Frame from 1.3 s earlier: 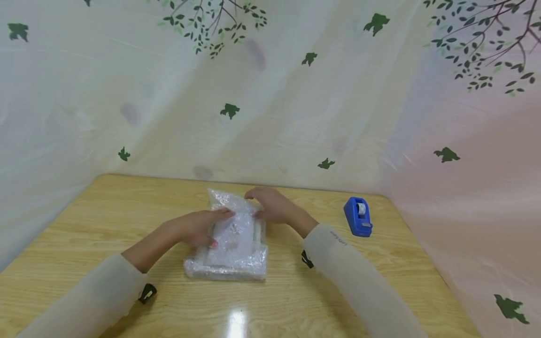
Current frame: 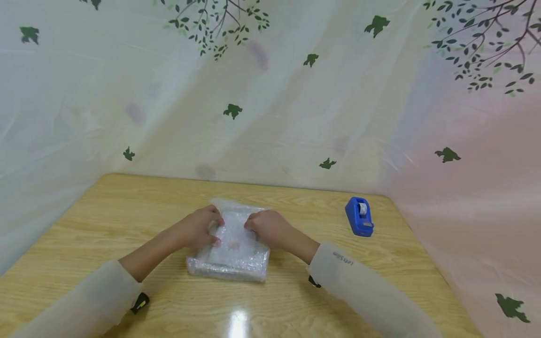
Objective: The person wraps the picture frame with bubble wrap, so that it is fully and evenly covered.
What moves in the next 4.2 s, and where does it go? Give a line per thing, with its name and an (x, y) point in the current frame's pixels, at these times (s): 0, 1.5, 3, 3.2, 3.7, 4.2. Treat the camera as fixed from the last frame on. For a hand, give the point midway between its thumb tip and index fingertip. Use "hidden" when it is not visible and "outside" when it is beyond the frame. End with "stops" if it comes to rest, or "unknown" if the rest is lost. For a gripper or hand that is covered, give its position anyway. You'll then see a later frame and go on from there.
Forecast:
left hand: (222, 234) (224, 230) (224, 218) stops
right hand: (254, 229) (248, 240) (246, 234) (246, 234) (246, 234) (243, 239)

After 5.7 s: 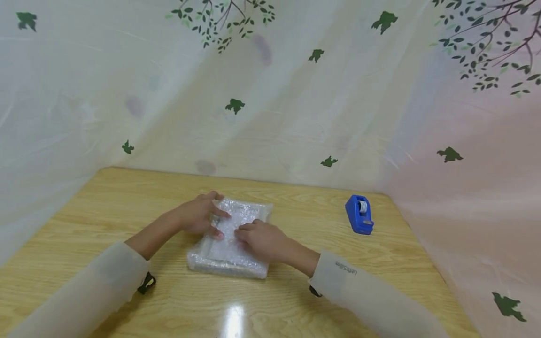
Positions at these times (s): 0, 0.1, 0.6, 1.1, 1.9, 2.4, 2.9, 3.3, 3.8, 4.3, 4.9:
right hand: (238, 240) (238, 240) (245, 236) (273, 225) (353, 201) (366, 209) (366, 210) (366, 215) stops

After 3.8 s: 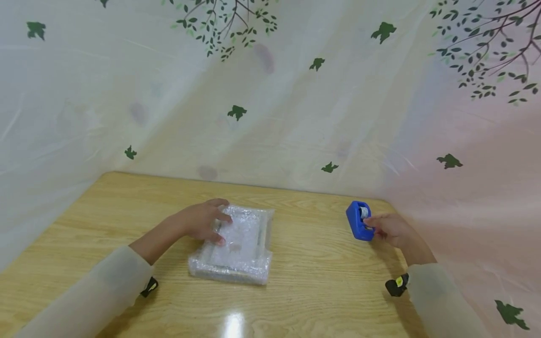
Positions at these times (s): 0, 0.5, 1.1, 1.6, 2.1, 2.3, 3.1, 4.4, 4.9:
strip of clear tape: hidden hidden hidden hidden (368, 220) (369, 223) (372, 223) (368, 230) (370, 236)
right hand: (365, 223) (366, 220) (366, 221) (366, 218) (371, 218) (375, 220) (372, 219) (369, 239) (371, 243)

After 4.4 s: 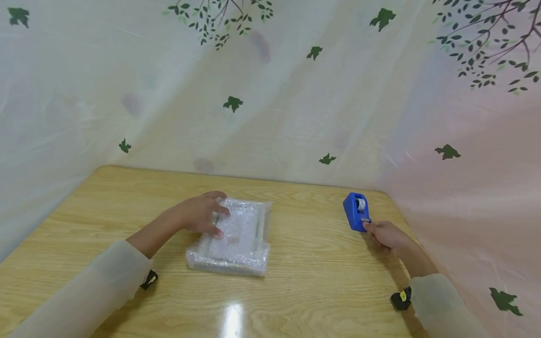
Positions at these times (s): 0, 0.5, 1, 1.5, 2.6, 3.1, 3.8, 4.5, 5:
strip of clear tape: (365, 223) (367, 228) (373, 238) (370, 229) (310, 215) (256, 215) (233, 214) stops
right hand: (367, 231) (369, 235) (368, 236) (366, 226) (309, 209) (256, 210) (235, 213) (231, 214) (232, 219)

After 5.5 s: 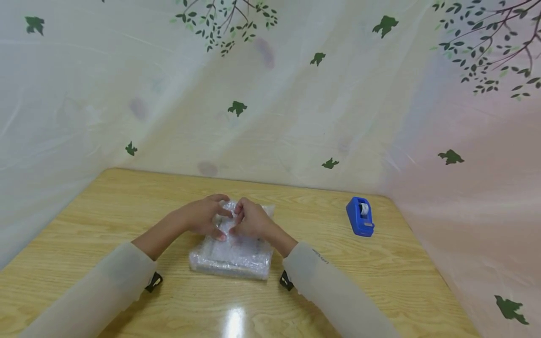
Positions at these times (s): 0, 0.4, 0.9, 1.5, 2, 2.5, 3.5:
right hand: (235, 223) (237, 217) (239, 216) (244, 219) (245, 218) (238, 221) (235, 238)

